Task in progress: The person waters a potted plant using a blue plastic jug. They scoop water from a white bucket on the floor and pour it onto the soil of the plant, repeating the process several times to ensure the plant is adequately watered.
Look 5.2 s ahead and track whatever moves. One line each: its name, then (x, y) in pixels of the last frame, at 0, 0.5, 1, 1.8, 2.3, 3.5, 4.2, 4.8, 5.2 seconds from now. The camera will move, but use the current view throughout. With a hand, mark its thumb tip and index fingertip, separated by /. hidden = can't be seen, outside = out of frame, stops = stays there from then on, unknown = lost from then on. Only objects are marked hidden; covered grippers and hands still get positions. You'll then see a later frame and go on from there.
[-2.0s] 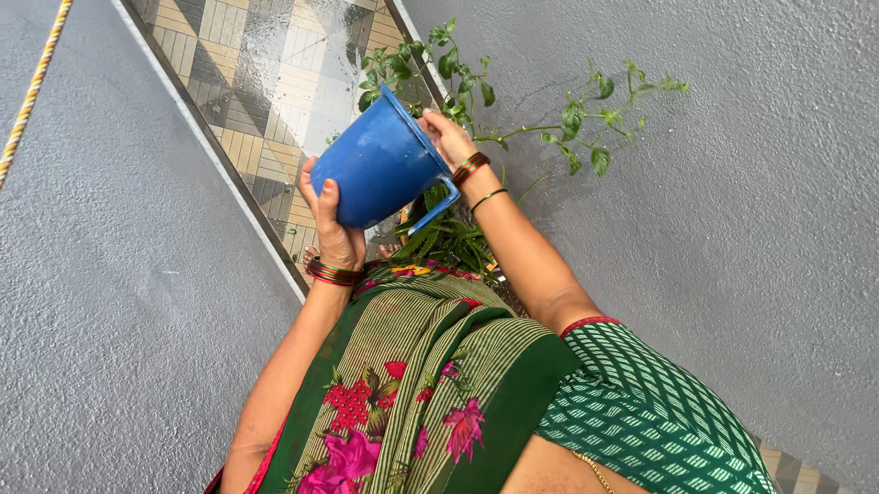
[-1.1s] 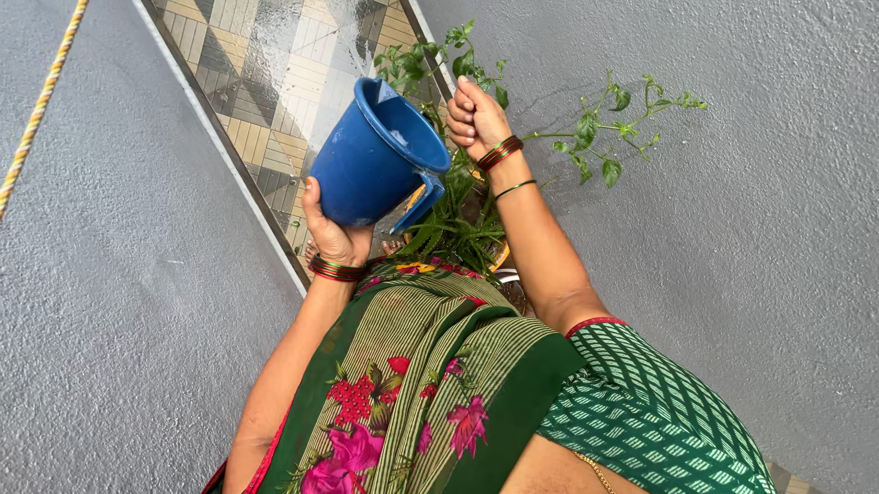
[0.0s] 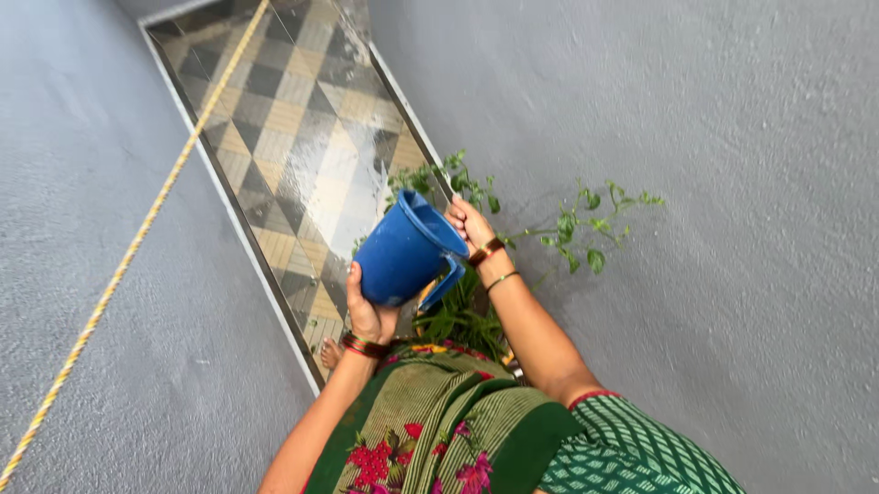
blue plastic jug: (408, 251) (412, 251) (418, 252) (408, 255) (430, 251) (415, 256) (417, 252) (413, 257) (434, 246)
left hand: (352, 264)/(377, 245) (360, 263)/(372, 246) (372, 262)/(372, 246) (357, 268)/(375, 251) (393, 267)/(375, 242) (370, 269)/(365, 250) (369, 269)/(367, 248) (365, 273)/(365, 254) (397, 264)/(376, 239)
right hand: (457, 197)/(464, 216) (467, 200)/(457, 208) (455, 197)/(458, 212) (487, 193)/(471, 196) (465, 211)/(455, 212) (484, 196)/(475, 203) (461, 195)/(463, 211) (469, 192)/(464, 203) (467, 201)/(457, 206)

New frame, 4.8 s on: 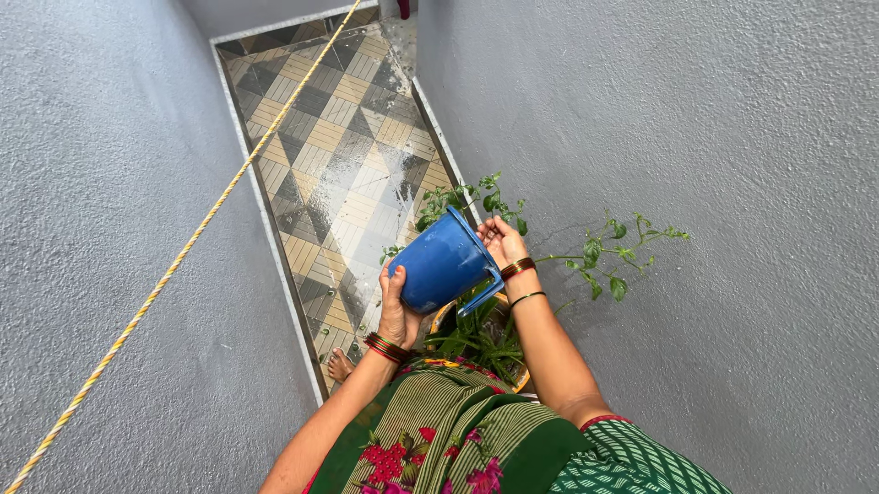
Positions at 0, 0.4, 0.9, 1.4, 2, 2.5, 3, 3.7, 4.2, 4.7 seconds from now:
blue plastic jug: (442, 263) (465, 254) (475, 250) (447, 255) (426, 263) (437, 264) (478, 239) (409, 224) (304, 234) (335, 297)
left hand: (398, 271)/(397, 256) (430, 265)/(410, 242) (442, 262)/(419, 239) (401, 265)/(405, 250) (358, 268)/(394, 255) (370, 260)/(401, 249) (464, 241)/(431, 204) (390, 237)/(357, 199) (270, 235)/(241, 224) (316, 292)/(291, 273)
right hand: (497, 215)/(491, 223) (494, 222)/(484, 226) (492, 221)/(484, 228) (498, 210)/(491, 218) (512, 204)/(498, 210) (512, 221)/(508, 217) (530, 238)/(526, 229) (529, 260)/(529, 253) (532, 273)/(533, 264) (494, 358)/(495, 355)

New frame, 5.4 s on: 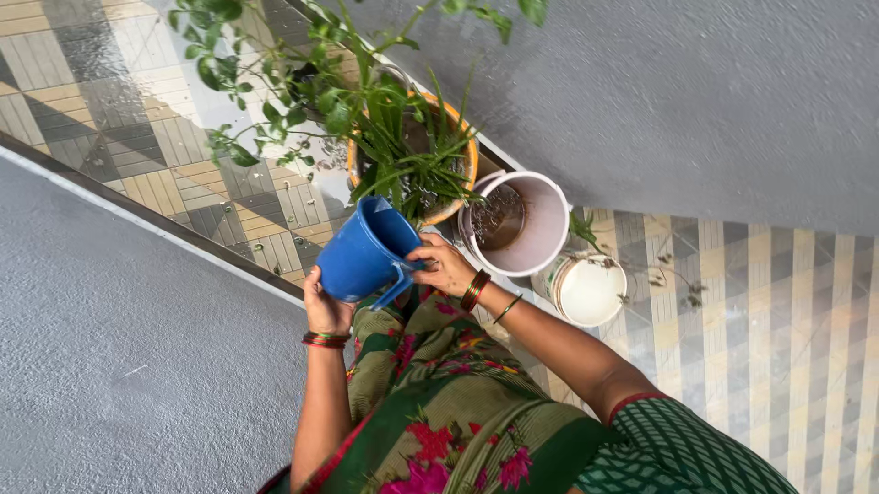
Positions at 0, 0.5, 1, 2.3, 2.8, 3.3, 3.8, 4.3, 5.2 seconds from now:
blue plastic jug: (368, 252) (303, 244) (286, 268) (280, 271) (278, 242) (289, 239) (292, 238) (294, 232) (307, 225)
small black plastic pot: (298, 78) (298, 78) (298, 78) (278, 187) (370, 164) (403, 110) (398, 132) hidden hidden
left hand: (313, 268)/(336, 251) (315, 273)/(308, 259) (310, 285)/(303, 282) (305, 286)/(290, 286) (298, 262)/(276, 259) (306, 261)/(287, 257) (309, 260)/(291, 255) (309, 256)/(291, 250) (317, 249)/(300, 241)
right hand: (414, 277)/(409, 261) (339, 250)/(325, 223) (329, 178)/(319, 157) (299, 195)/(307, 182) (413, 198)/(415, 185) (427, 151)/(417, 141) (425, 153)/(432, 152) (410, 156)/(413, 155) (414, 146)/(415, 141)

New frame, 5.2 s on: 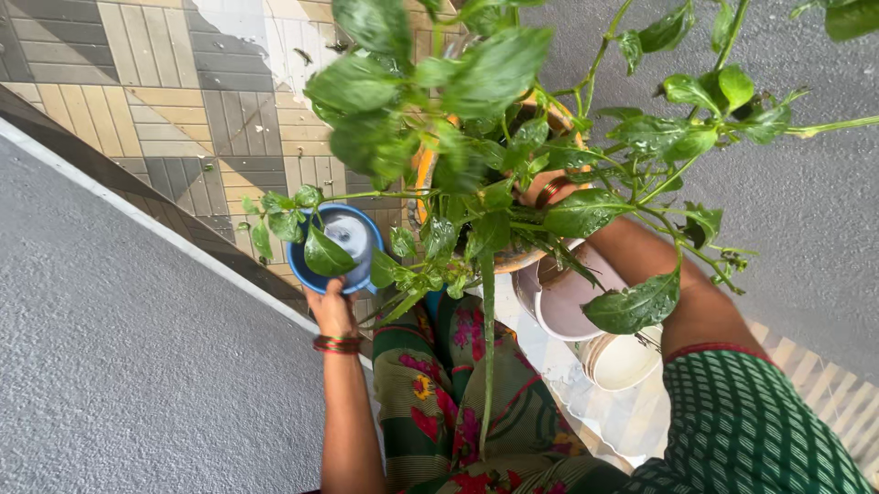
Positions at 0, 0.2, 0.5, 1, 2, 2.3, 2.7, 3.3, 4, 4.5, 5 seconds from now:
blue plastic jug: (335, 248) (327, 216) (349, 190) (359, 187) stops
small black plastic pot: hidden hidden hidden hidden (558, 151) (557, 157) (531, 170) hidden hidden hidden (510, 143)
left hand: (340, 279)/(315, 259) (335, 237)/(315, 223) (349, 206)/(331, 199) (364, 207)/(358, 195) (507, 130)/(511, 115) (474, 142)/(473, 130) (459, 146)/(456, 134) (455, 161)/(451, 145) (455, 160)/(452, 146) (449, 163)/(448, 149) (464, 153)/(467, 137)
right hand: (513, 171)/(513, 161) (505, 177)/(504, 167) (518, 182)/(515, 171) (514, 183)/(514, 174) (563, 188)/(563, 170) (558, 190)/(560, 177) (548, 191)/(541, 170) (493, 153)/(487, 137) (485, 157)/(487, 146) (471, 131)/(479, 125) (508, 182)/(517, 178)

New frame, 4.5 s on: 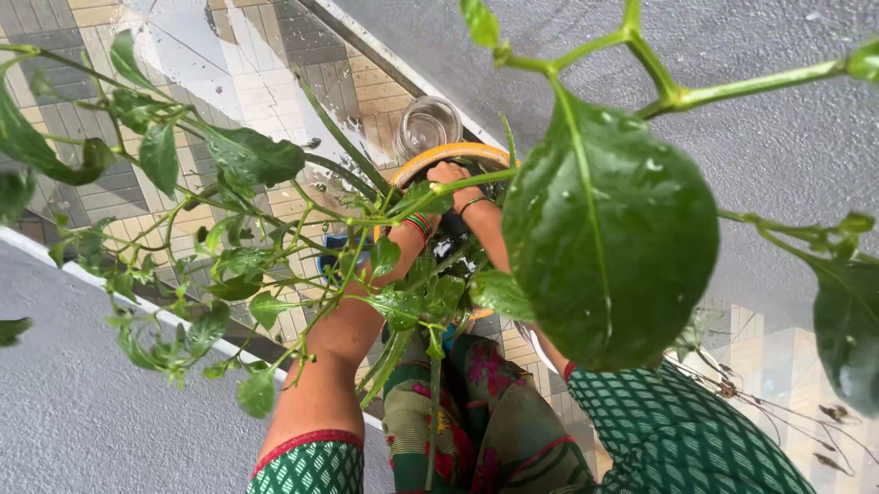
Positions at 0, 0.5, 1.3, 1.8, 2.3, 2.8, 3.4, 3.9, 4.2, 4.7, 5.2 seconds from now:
blue plastic jug: (343, 257) (343, 257) (343, 257) (343, 257) (343, 257) (343, 257) (329, 274) (267, 367) (300, 432) outside outside
small black plastic pot: hidden (469, 193) (412, 285) (331, 326) (316, 291) (340, 146) (357, 154) (357, 154) (357, 154) hidden hidden
left hand: (421, 222)/(420, 210) (429, 211)/(431, 196) (329, 333)/(327, 311) (281, 342)/(315, 324) (285, 330)/(309, 318) (320, 345)/(316, 340) (310, 351)/(305, 344) (242, 395)/(259, 379) (223, 413)/(264, 384) (374, 394)/(423, 375) (587, 462)/(622, 428)
right hand: (425, 190)/(433, 183) (468, 229)/(477, 224) (444, 354)/(429, 342) (337, 325)/(341, 310) (317, 284)/(320, 266) (331, 176)/(330, 170) (328, 242)/(338, 245) (294, 333)/(285, 314) (317, 403)/(315, 372) outside/(569, 454) outside

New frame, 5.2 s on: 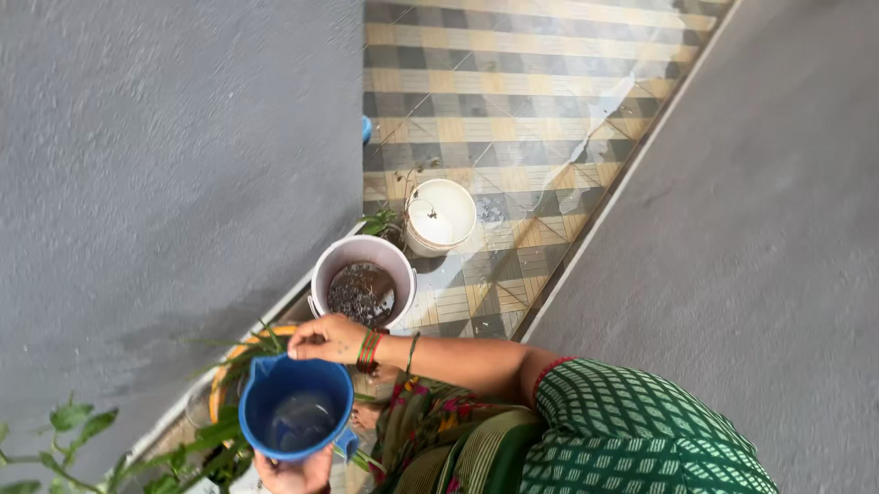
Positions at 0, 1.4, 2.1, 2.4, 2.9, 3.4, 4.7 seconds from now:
blue plastic jug: (295, 405) outside outside outside outside outside outside
left hand: (253, 443)/(277, 397) outside outside outside outside outside outside
right hand: (293, 355)/(290, 352) (146, 436)/(142, 456) outside outside outside outside (178, 389)/(211, 396)

